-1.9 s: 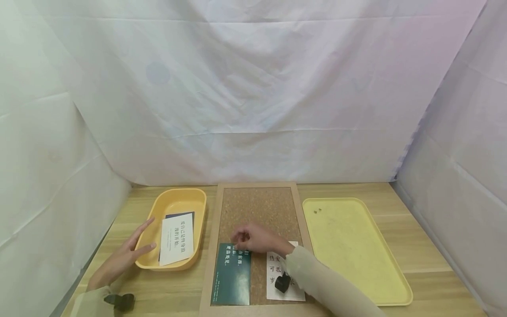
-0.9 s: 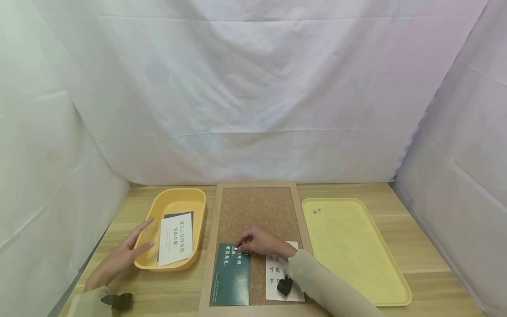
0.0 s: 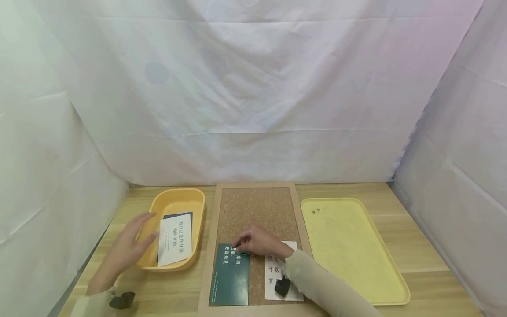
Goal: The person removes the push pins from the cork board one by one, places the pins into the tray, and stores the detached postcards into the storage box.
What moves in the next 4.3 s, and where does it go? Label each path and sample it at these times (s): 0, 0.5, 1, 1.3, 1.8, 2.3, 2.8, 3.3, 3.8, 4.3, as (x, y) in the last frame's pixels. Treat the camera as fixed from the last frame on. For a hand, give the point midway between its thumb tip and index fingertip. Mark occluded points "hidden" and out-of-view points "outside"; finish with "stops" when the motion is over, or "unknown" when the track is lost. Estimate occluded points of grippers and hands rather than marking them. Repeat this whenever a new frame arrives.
left hand: (155, 225) (179, 230) (198, 239) (212, 250) (222, 270) (227, 282) (231, 289) stops

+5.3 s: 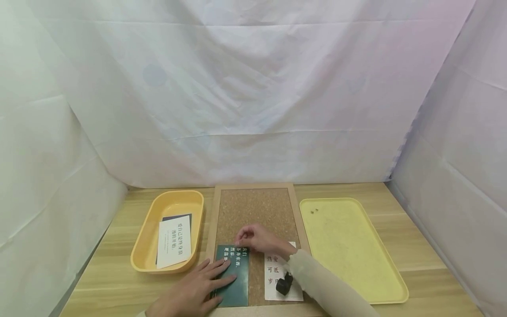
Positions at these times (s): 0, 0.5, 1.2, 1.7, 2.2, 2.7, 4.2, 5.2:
small push pin: (236, 244) (247, 235) (264, 228) (275, 224) (282, 221) (289, 220) (313, 215) (314, 215)
right hand: (236, 247) (248, 238) (266, 230) (278, 226) (285, 225) (291, 224) (315, 221) (315, 222)

